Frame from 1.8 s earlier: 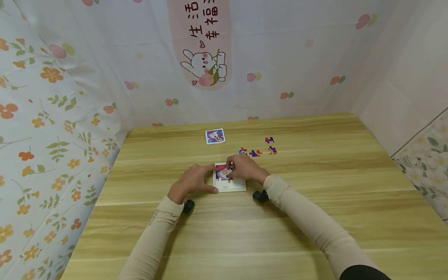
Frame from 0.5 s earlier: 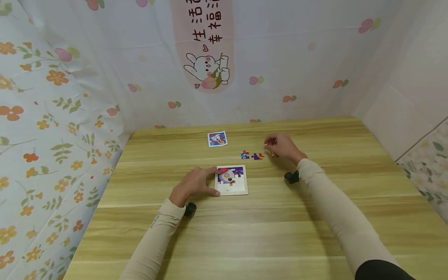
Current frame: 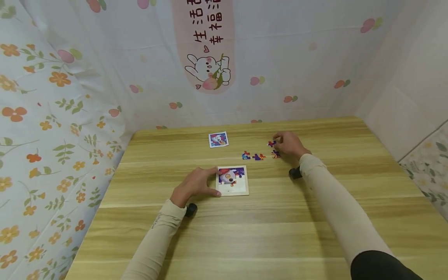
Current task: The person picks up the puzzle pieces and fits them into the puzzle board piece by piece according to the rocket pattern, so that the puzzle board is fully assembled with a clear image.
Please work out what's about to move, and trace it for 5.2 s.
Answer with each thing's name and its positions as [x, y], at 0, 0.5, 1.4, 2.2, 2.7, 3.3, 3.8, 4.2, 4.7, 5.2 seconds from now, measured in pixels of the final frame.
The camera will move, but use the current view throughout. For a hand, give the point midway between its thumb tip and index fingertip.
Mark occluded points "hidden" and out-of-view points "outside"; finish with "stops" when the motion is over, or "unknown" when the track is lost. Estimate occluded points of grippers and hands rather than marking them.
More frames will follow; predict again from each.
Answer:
purple and red puzzle piece: [272, 144] [273, 143] [267, 151] [253, 166] [243, 174] [240, 176] stops
right hand: [276, 142] [277, 144] [273, 148] [260, 164] [249, 173] [244, 175] [243, 176] [240, 179] [244, 179] [246, 165]

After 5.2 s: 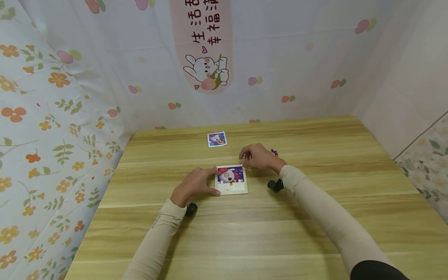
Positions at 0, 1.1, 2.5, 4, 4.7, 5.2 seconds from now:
blue and purple puzzle piece: hidden [243, 155] [224, 177] [223, 186] stops
right hand: [244, 164] [247, 155] [229, 172] [225, 184] stops

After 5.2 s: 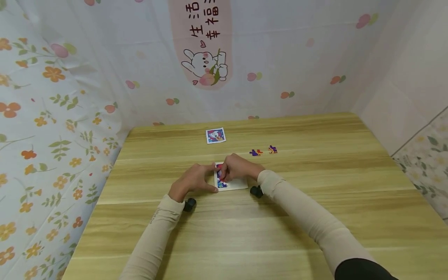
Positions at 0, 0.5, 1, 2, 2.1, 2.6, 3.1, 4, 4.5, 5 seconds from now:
purple and orange edge puzzle piece: [255, 152] [255, 152] [255, 153] [253, 155] [251, 155] [240, 165] [234, 177] [230, 182] stops
right hand: [225, 182] [225, 180] [245, 158] [260, 153] [258, 153] [246, 164] [240, 174] [235, 181] stops

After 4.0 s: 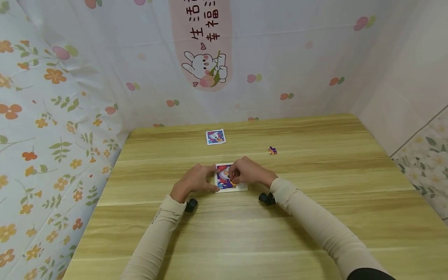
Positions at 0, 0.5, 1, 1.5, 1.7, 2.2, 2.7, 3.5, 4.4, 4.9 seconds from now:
purple and orange corner puzzle piece: [272, 150] [272, 150] [272, 150] [272, 150] [272, 150] [272, 150] [272, 151] [269, 153] [249, 170] [240, 181]
right hand: [235, 182] [232, 182] [232, 184] [247, 174] [254, 168] [268, 158] [275, 152] [275, 152] [255, 168] [247, 177]

